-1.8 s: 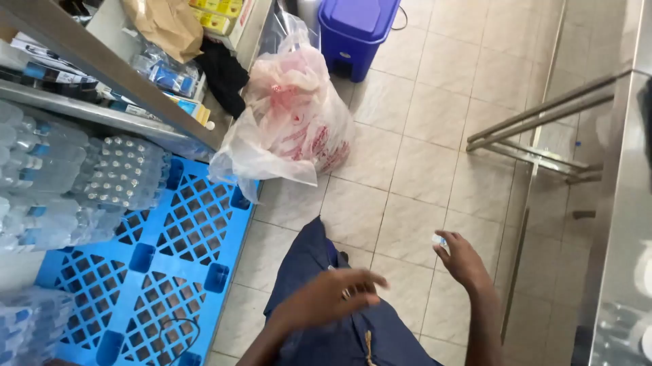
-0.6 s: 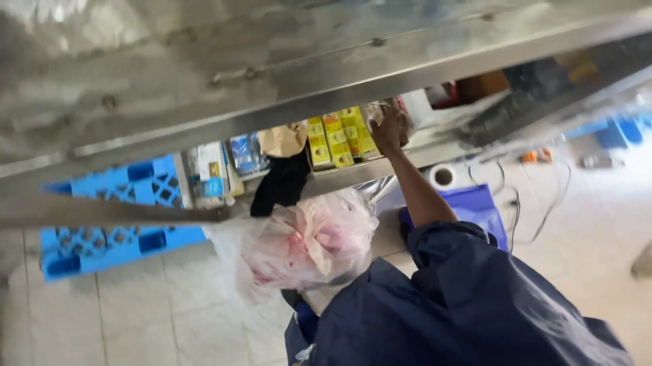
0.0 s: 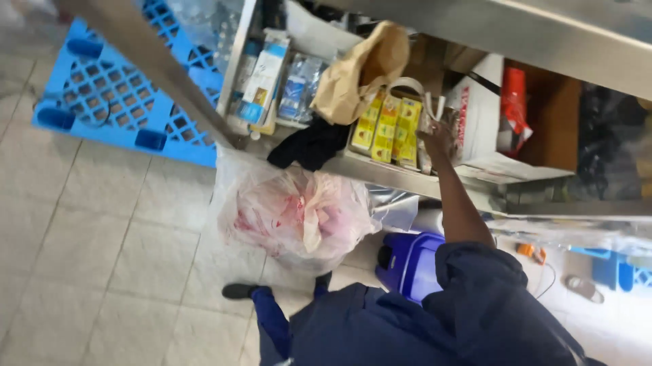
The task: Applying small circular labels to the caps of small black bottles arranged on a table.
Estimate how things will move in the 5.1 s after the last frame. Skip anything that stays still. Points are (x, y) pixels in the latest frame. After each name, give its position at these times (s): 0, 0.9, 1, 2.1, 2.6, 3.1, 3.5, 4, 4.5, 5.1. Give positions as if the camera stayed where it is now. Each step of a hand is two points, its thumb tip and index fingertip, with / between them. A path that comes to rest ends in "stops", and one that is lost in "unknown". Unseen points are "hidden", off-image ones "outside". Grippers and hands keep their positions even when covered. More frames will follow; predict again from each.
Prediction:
white strips of round yellow-pink labels: (427, 105) (82, 328) outside outside outside outside outside outside outside outside
right hand: (417, 128)/(432, 117) (98, 329)/(109, 320) outside outside outside outside outside outside outside outside

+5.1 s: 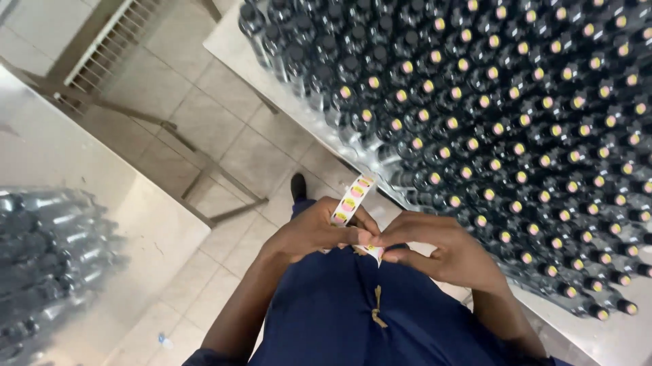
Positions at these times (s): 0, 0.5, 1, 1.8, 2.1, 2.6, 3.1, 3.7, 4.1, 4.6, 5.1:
white strips of round yellow-pink labels: (349, 205) (278, 133) (251, 100) (253, 71) (257, 70) (259, 79) (261, 86) (268, 89) (274, 97) (279, 98) (290, 97)
left hand: (369, 238)/(377, 230) (294, 166)/(303, 173) (276, 115)/(283, 116) (286, 96)/(290, 94) (289, 99)/(290, 103) (279, 99)/(283, 112) (294, 115)/(297, 112) (296, 125)/(291, 141) (301, 129)/(311, 129) (306, 136)/(304, 140) (318, 114)/(308, 126)
right hand: (384, 257)/(371, 245) (305, 172)/(293, 170) (314, 148)/(313, 137) (296, 98)/(309, 73) (295, 94)/(306, 68) (291, 119)/(316, 72) (305, 116)/(331, 77) (300, 122)/(329, 84) (309, 122)/(340, 82) (316, 113)/(341, 78) (419, 50)/(446, 35)

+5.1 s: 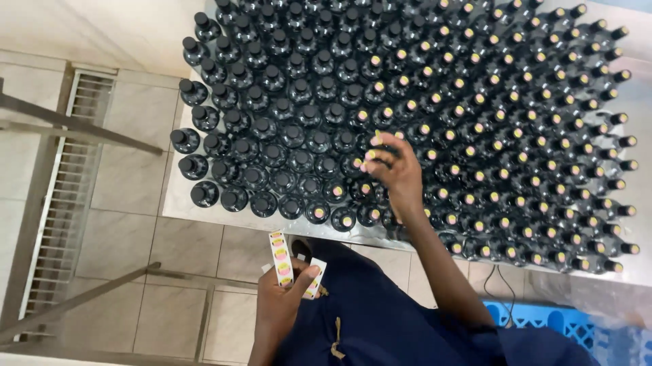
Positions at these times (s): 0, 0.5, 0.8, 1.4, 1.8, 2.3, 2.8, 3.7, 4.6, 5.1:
white strips of round yellow-pink labels: (284, 264) (261, 268) (257, 258) (219, 259) (205, 259) (192, 260) (174, 264) (175, 273) (177, 274) (181, 275)
left hand: (317, 267)/(312, 278) (295, 262)/(296, 277) (291, 255)/(291, 270) (254, 259)/(253, 274) (239, 260)/(239, 276) (224, 265)/(225, 280) (210, 271)/(207, 286) (209, 282)/(208, 294) (209, 284)/(210, 295) (213, 287)/(212, 298)
right hand: (367, 163)/(381, 139) (351, 135)/(354, 112) (349, 135)/(342, 121) (343, 146)/(349, 121) (330, 165)/(335, 143) (329, 163)/(345, 127) (319, 182)/(325, 156) (316, 178)/(315, 164) (292, 210)/(296, 205) (292, 214)/(291, 202)

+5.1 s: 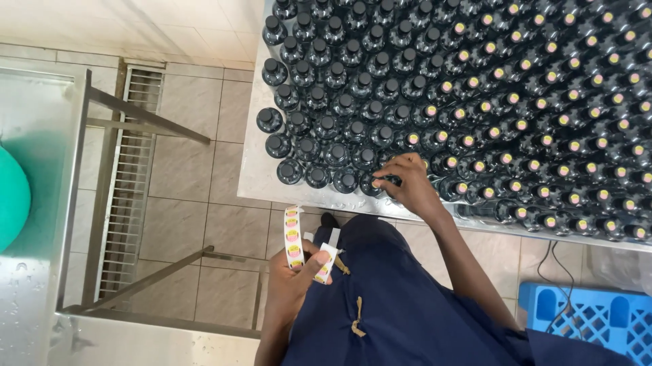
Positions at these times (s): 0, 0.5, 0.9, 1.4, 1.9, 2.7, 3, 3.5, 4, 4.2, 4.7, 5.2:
white strips of round yellow-pink labels: (294, 242) (295, 238) (306, 234) (308, 234) (309, 232) (314, 229) (316, 233) (320, 236) (317, 233) (318, 231) (329, 236) (336, 221)
left hand: (327, 253)/(323, 264) (331, 242)/(325, 258) (342, 247)/(340, 240) (339, 238)/(337, 232) (340, 237)/(335, 238) (352, 239)/(342, 235) (358, 248)/(343, 246) (354, 243)/(356, 240) (361, 247)/(347, 249) (360, 249)/(345, 253) (361, 244)/(359, 253) (363, 231)/(366, 230)
right hand: (374, 187)/(372, 176) (363, 217)/(369, 213) (344, 247)/(341, 237) (347, 242)/(342, 229) (349, 246)/(351, 234) (360, 239)/(368, 208) (360, 248)/(372, 197) (363, 240)/(377, 195) (364, 248)/(388, 193) (361, 247)/(379, 199) (372, 240)/(388, 205) (373, 224)/(386, 181)

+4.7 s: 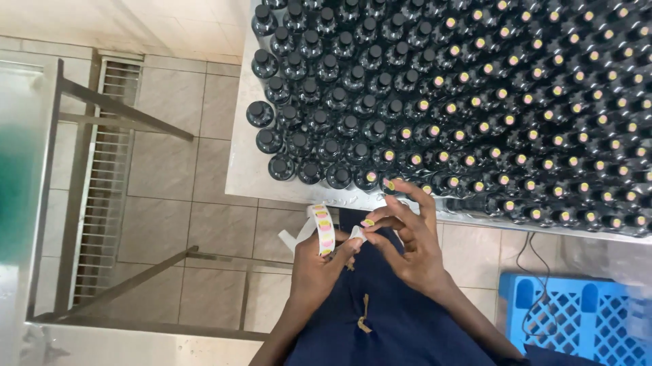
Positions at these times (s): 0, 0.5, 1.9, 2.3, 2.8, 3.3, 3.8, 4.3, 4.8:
white strips of round yellow-pink labels: (326, 232) (332, 216) (275, 228) (280, 220) (284, 214) (283, 215) (283, 213) (285, 209) (279, 212)
left hand: (358, 239)/(356, 249) (360, 227)/(362, 225) (313, 229)/(318, 247) (314, 221)/(316, 235) (320, 217)/(321, 233) (317, 217)/(319, 231) (318, 214)/(318, 228) (320, 213)/(324, 229) (316, 214)/(322, 232)
right hand: (370, 235)/(388, 199) (370, 220)/(386, 175) (397, 102)/(404, 75) (396, 104)/(398, 79) (393, 101)/(403, 74) (417, 72)/(427, 51) (415, 76)/(411, 56) (419, 63)/(430, 38) (427, 55)/(434, 35)

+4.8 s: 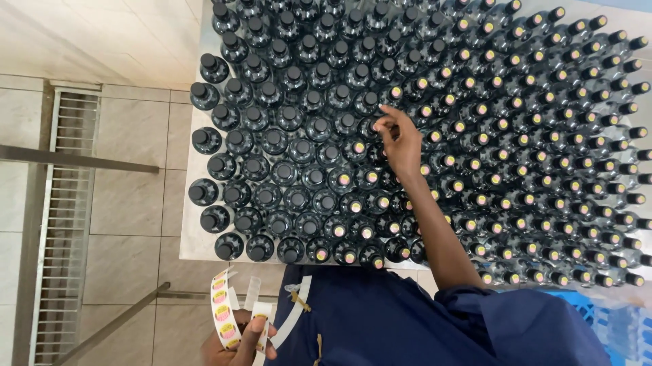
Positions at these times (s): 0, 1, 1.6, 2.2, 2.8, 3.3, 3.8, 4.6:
white strips of round yellow-pink labels: (223, 314) (227, 305) (231, 299) (240, 296) (252, 329) (257, 351) (246, 351) (256, 347)
left hand: (262, 313)/(270, 328) (266, 325)/(276, 321) (269, 295)/(279, 317) (273, 298)/(284, 325) (298, 341)/(296, 351) (295, 350)/(296, 343) (292, 350)/(290, 355) (286, 349)/(294, 335)
right hand: (378, 125)/(383, 108) (374, 99)/(371, 102) (370, 102)/(378, 71) (372, 99)/(381, 106) (300, 353)/(291, 338) (301, 357)/(294, 347) (298, 360)/(294, 353) (301, 350)/(301, 331)

